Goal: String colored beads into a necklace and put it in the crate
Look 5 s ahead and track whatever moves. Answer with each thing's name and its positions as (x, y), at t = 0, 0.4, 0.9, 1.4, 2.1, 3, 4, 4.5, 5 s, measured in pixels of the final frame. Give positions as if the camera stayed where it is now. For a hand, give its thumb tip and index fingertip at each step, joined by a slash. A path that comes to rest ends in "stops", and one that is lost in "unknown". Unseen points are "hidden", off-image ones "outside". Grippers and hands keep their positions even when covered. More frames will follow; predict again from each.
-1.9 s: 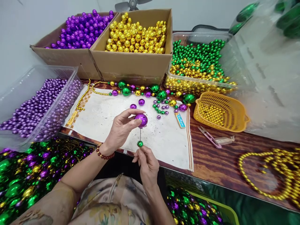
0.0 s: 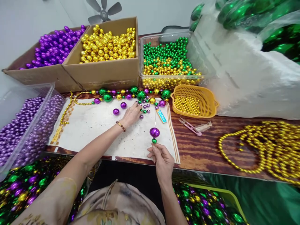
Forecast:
long beading needle with thread: (155, 126) (156, 127) (157, 130) (158, 133) (141, 126) (133, 128) (190, 136) (270, 166) outside
large purple bead: (155, 133) (155, 133) (157, 136) (158, 138) (142, 134) (130, 130) (93, 127) (82, 126) hidden
small green bead: (154, 141) (154, 141) (158, 142) (161, 143) (141, 143) (118, 137) hidden hidden hidden
small gold bead: hidden hidden hidden hidden (137, 107) (136, 125) (99, 125) (88, 125) hidden
strand of small gold beads: (65, 112) (65, 112) (65, 112) (65, 112) (65, 112) (65, 112) (65, 112) (78, 108) (81, 115)
left hand: (141, 111)/(142, 111) (139, 110)/(142, 108) (156, 73)/(159, 72) unknown
right hand: (154, 146)/(152, 146) (154, 147)/(152, 147) (156, 149)/(153, 150) (158, 149)/(154, 151) (144, 150)/(141, 150) (143, 142)/(151, 131) (181, 138)/(181, 143) unknown

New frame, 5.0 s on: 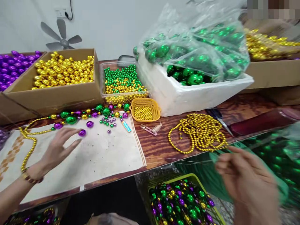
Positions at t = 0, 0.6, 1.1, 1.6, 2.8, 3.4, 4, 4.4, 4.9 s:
long beading needle with thread: (230, 152) (157, 167) (159, 151) hidden (115, 150) (115, 148) (117, 150) (116, 154) (115, 152)
extra-large green bead: hidden hidden (165, 112) (127, 144) (102, 127) (102, 127) (112, 136) stops
left hand: (80, 140)/(85, 130) (205, 81)/(195, 76) (169, 117)/(166, 103) (129, 154)/(124, 136) (102, 127)/(103, 118) (101, 128)/(102, 119) (109, 143)/(106, 127) (107, 146)/(103, 128) (106, 143)/(104, 127)
right hand: (215, 150)/(214, 146) (163, 164)/(158, 165) (160, 153)/(156, 151) (132, 141)/(130, 137) (120, 168)/(117, 165) (119, 166)/(116, 164) (117, 161)/(114, 159) (116, 162)/(113, 160) (115, 161)/(112, 159)

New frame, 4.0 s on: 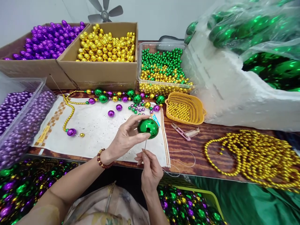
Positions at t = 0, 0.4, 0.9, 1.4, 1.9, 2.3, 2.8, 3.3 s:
long beading needle with thread: (146, 143) (144, 146) (145, 144) (150, 136) (155, 130) (153, 129) (143, 130) (140, 131)
extra-large green bead: (148, 128) (147, 130) (147, 128) (151, 139) (152, 141) (150, 140) (144, 140) (142, 141)
left hand: (150, 136)/(149, 117) (149, 139)/(148, 118) (147, 135)/(147, 117) (152, 144)/(151, 126) (137, 118)/(138, 117) (136, 118)/(138, 117) (140, 109)/(142, 110) (138, 110)/(140, 113)
right hand: (144, 154)/(141, 150) (143, 155)/(140, 151) (143, 153)/(140, 149) (148, 148)/(146, 151) (152, 149)/(149, 152) (152, 149)/(149, 152) (148, 150)/(145, 154) (145, 151)/(143, 157)

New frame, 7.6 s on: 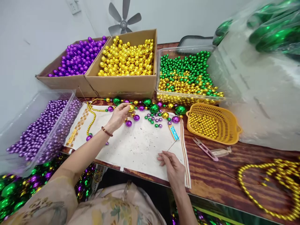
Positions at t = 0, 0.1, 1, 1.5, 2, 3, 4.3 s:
long beading needle with thread: (172, 145) (168, 142) (150, 149) (149, 147) (152, 147) (173, 146) (156, 146)
large gold bead: (131, 109) (135, 113) (147, 124) (147, 125) (152, 132) (170, 154) (159, 156)
left hand: (130, 106)/(132, 104) (133, 109)/(136, 108) (149, 125)/(148, 120) (147, 123)/(147, 120) (153, 134)/(152, 126) (157, 129)/(157, 126) (152, 127)/(153, 126)
right hand: (164, 154)/(162, 152) (164, 156)/(161, 154) (153, 170)/(148, 165) (151, 167)/(146, 163) (151, 162)/(147, 159) (166, 165)/(163, 161) (162, 169)/(158, 166)

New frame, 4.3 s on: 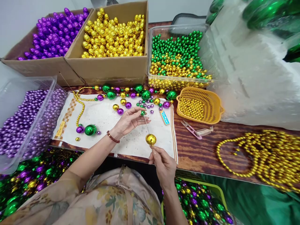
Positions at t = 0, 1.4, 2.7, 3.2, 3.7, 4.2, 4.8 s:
long beading needle with thread: (148, 130) (147, 127) (143, 129) (143, 128) (146, 125) (148, 127) (162, 132)
large gold bead: (151, 139) (149, 138) (146, 141) (146, 140) (146, 136) (148, 135) (163, 140)
small green bead: (142, 113) (148, 131) (144, 134) (145, 133) (146, 129) (147, 129) (162, 134)
large purple bead: (128, 105) (134, 104) (142, 108) (141, 108) (146, 115) (149, 120) (162, 127)
left hand: (143, 112)/(144, 110) (135, 107)/(136, 101) (141, 105)/(142, 101) (139, 104)/(142, 103) (146, 114)/(147, 109) (148, 119)/(149, 113) (149, 103)/(151, 104)
right hand: (153, 150)/(149, 148) (151, 145)/(148, 146) (148, 149)/(144, 148) (148, 148)/(144, 148) (146, 144)/(142, 144) (148, 141)/(146, 142) (162, 143)/(160, 144)

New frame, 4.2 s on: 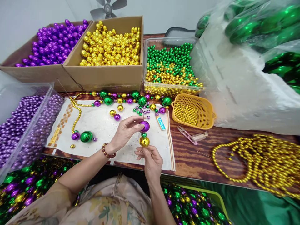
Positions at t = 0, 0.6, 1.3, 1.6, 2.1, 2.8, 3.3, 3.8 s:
long beading needle with thread: (144, 133) (159, 138) (159, 142) (160, 136) (154, 133) (148, 134) (146, 133) (146, 135)
large gold bead: (144, 141) (159, 145) (160, 148) (161, 144) (158, 146) (152, 147) (149, 145) (139, 146)
small green bead: (144, 135) (159, 140) (160, 145) (160, 139) (155, 137) (149, 138) (147, 136) (143, 139)
large purple bead: (145, 126) (158, 133) (158, 138) (160, 131) (153, 127) (147, 127) (145, 126) (148, 132)
small gold bead: hidden hidden hidden hidden (150, 110) (142, 113) (142, 115) (152, 125)
left hand: (144, 126)/(145, 119) (145, 109)/(147, 109) (163, 78)/(166, 78) (177, 73)/(178, 73) (151, 107)/(154, 108) (142, 110)/(146, 109) (142, 113)/(144, 111) (156, 124)/(159, 124)
right hand: (144, 147)/(143, 148) (159, 149)/(156, 150) (163, 151)/(157, 152) (164, 149)/(159, 151) (161, 154)/(158, 157) (155, 156)/(153, 159) (152, 154)/(150, 156) (157, 145)/(155, 145)

